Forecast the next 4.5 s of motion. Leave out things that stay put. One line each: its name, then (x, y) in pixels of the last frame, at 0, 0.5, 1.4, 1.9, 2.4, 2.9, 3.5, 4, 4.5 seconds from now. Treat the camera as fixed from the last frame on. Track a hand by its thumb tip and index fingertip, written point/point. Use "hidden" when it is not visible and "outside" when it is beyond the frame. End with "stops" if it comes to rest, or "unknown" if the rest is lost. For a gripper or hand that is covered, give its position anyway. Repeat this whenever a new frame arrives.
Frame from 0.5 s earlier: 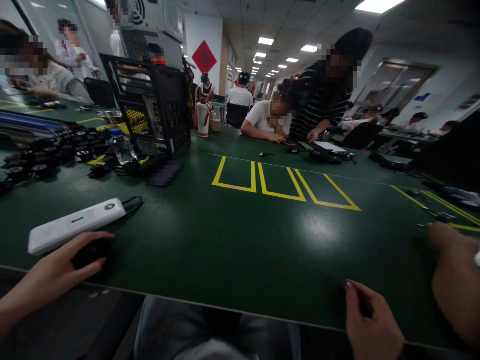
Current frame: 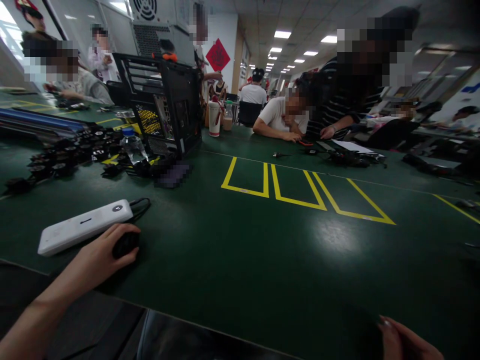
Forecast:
small black plastic device: (125, 244) (223, 210) (257, 198) stops
left hand: (138, 245)/(141, 231) (228, 217)/(232, 205) (262, 207)/(264, 190) stops

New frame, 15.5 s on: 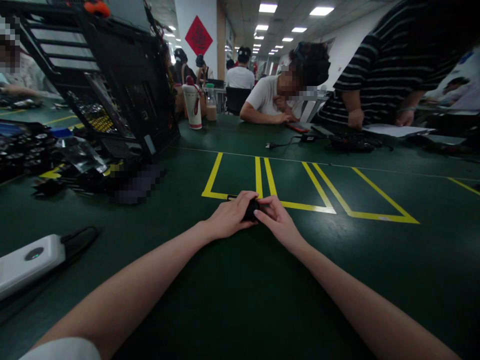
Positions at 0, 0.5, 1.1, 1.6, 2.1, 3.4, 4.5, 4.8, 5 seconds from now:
small black plastic device: (251, 210) (252, 210) (251, 210) (251, 210) (251, 210) (248, 210) (243, 216) stops
left hand: (255, 224)/(259, 197) (256, 224)/(259, 197) (256, 224)/(259, 198) (256, 224)/(259, 198) (256, 224)/(259, 197) (252, 224)/(257, 198) (248, 230)/(252, 203) stops
right hand: (257, 213)/(259, 205) (256, 212)/(256, 204) (256, 211)/(255, 203) (256, 210)/(257, 203) (257, 212)/(259, 205) (255, 215)/(257, 208) (250, 222)/(251, 212) stops

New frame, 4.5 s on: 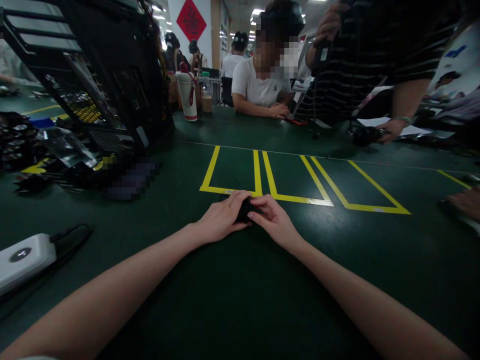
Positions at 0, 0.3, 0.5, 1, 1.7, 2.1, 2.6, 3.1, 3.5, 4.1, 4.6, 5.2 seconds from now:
small black plastic device: (244, 210) (244, 210) (244, 210) (244, 214) (240, 251) stops
left hand: (248, 224)/(253, 197) (247, 224)/(252, 196) (248, 224)/(253, 196) (247, 229)/(252, 201) (245, 271)/(251, 234) stops
right hand: (251, 216)/(251, 206) (250, 217)/(250, 204) (251, 217)/(251, 206) (250, 225)/(249, 209) (248, 262)/(248, 242) (249, 256)/(250, 242) (250, 261)/(250, 247) (249, 263)/(249, 247) (249, 259)/(248, 241) stops

